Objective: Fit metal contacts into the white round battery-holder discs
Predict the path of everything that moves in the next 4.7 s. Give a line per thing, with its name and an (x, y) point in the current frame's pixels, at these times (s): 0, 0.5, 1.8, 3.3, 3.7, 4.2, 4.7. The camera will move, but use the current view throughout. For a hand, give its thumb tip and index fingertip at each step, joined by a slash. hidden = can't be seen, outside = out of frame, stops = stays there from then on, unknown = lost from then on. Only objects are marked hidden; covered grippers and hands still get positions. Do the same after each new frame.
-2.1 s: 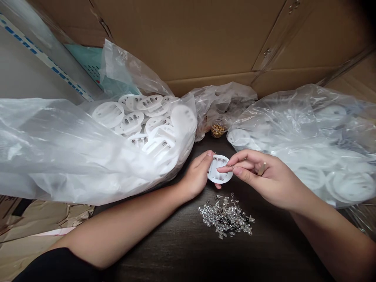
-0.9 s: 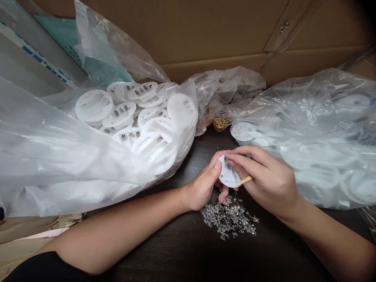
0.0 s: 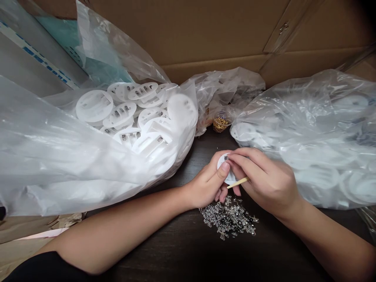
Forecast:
thin wooden stick: (238, 183) (234, 183) (243, 187) (245, 180) (248, 180) (250, 181) (253, 180)
left hand: (230, 163)/(237, 158) (235, 166)/(236, 158) (237, 171)/(233, 165) stops

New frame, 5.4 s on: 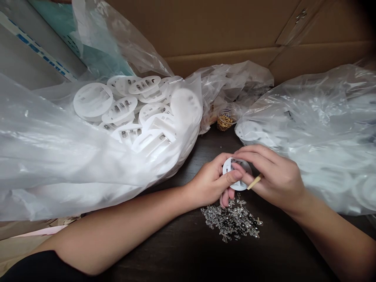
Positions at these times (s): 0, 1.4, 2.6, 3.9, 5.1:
thin wooden stick: (254, 183) (266, 136) (259, 137) (265, 142) (262, 141)
left hand: (243, 171)/(239, 165) (224, 150)/(232, 168) (227, 153)/(228, 171) stops
right hand: (237, 166)/(235, 159) (263, 108)/(261, 151) (244, 117)/(249, 154) (258, 120)/(259, 155) (248, 121)/(255, 154)

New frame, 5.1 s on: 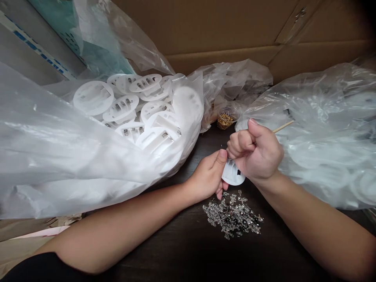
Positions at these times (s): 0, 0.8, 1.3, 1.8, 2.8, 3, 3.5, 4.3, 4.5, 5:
white round battery-holder disc: (232, 171) (233, 170) (232, 170) (235, 170) (234, 170) (234, 166) (239, 171) (243, 166) (241, 168) (238, 165)
thin wooden stick: (264, 137) (275, 134) (268, 138) (290, 120) (256, 174) (272, 215) (273, 216) (260, 192) (256, 188) (251, 192)
left hand: (229, 149)/(229, 169) (224, 145)/(238, 163) (227, 146)/(230, 167) (229, 151)/(237, 161) (232, 163)/(227, 144) (238, 175)/(232, 165) (245, 181)/(234, 173) (239, 174)/(228, 170) (244, 177)/(231, 169) (234, 171)/(232, 164)
right hand: (250, 117)/(257, 151) (272, 109)/(274, 146) (254, 117)/(260, 151) (270, 101)/(277, 140) (242, 164)/(235, 162) (251, 175)/(243, 166) (253, 178)/(246, 168) (250, 168)/(239, 165) (249, 165)/(240, 161) (248, 166)/(239, 159)

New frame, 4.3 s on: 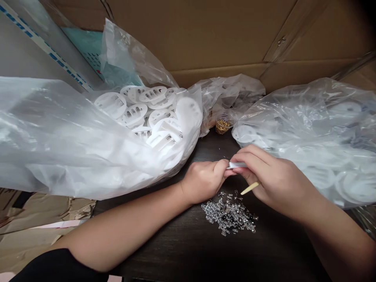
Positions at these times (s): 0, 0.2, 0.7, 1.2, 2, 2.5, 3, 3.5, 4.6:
white round battery-holder disc: (236, 166) (234, 168) (232, 165) (230, 162) (238, 166) (231, 171) (229, 170) (227, 169) (353, 111)
thin wooden stick: (250, 188) (247, 185) (242, 188) (244, 183) (263, 153) (249, 147) (248, 149) (243, 149) outside
left hand: (233, 173)/(224, 170) (237, 175)/(226, 169) (229, 170)/(227, 164) (227, 170)/(226, 166) (230, 167)/(227, 177) (221, 165)/(223, 171) (224, 154)/(220, 168) (220, 154)/(217, 167) (229, 160)/(221, 170)
right hand: (242, 167)/(233, 164) (241, 165)/(233, 161) (240, 165)/(232, 159) (240, 164)/(230, 157) (237, 152)/(243, 164) (227, 151)/(234, 166) (222, 155)/(229, 167) (221, 153)/(225, 164) (364, 99)/outside

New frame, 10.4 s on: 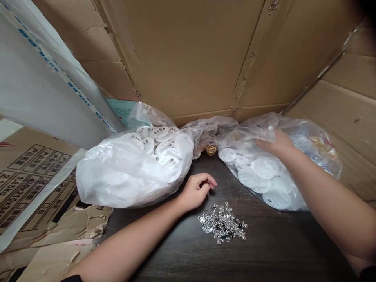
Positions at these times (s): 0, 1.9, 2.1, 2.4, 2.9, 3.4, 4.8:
thin wooden stick: hidden (271, 135) (274, 132) (278, 128) (331, 153) (225, 190) (225, 187)
white round battery-holder disc: hidden (266, 143) (264, 143) (266, 133) (318, 120) (210, 176) (211, 178)
left hand: (207, 187)/(214, 186) (204, 185)/(211, 183) (204, 184)/(211, 182) (204, 185)/(211, 182) (207, 182)/(211, 180) (206, 171)/(212, 171) (206, 173)/(212, 165)
right hand: (254, 139)/(256, 134) (261, 139)/(265, 137) (262, 135)/(261, 136) (267, 131)/(263, 129) (308, 136)/(320, 111) (214, 184)/(215, 162) (210, 193)/(217, 174)

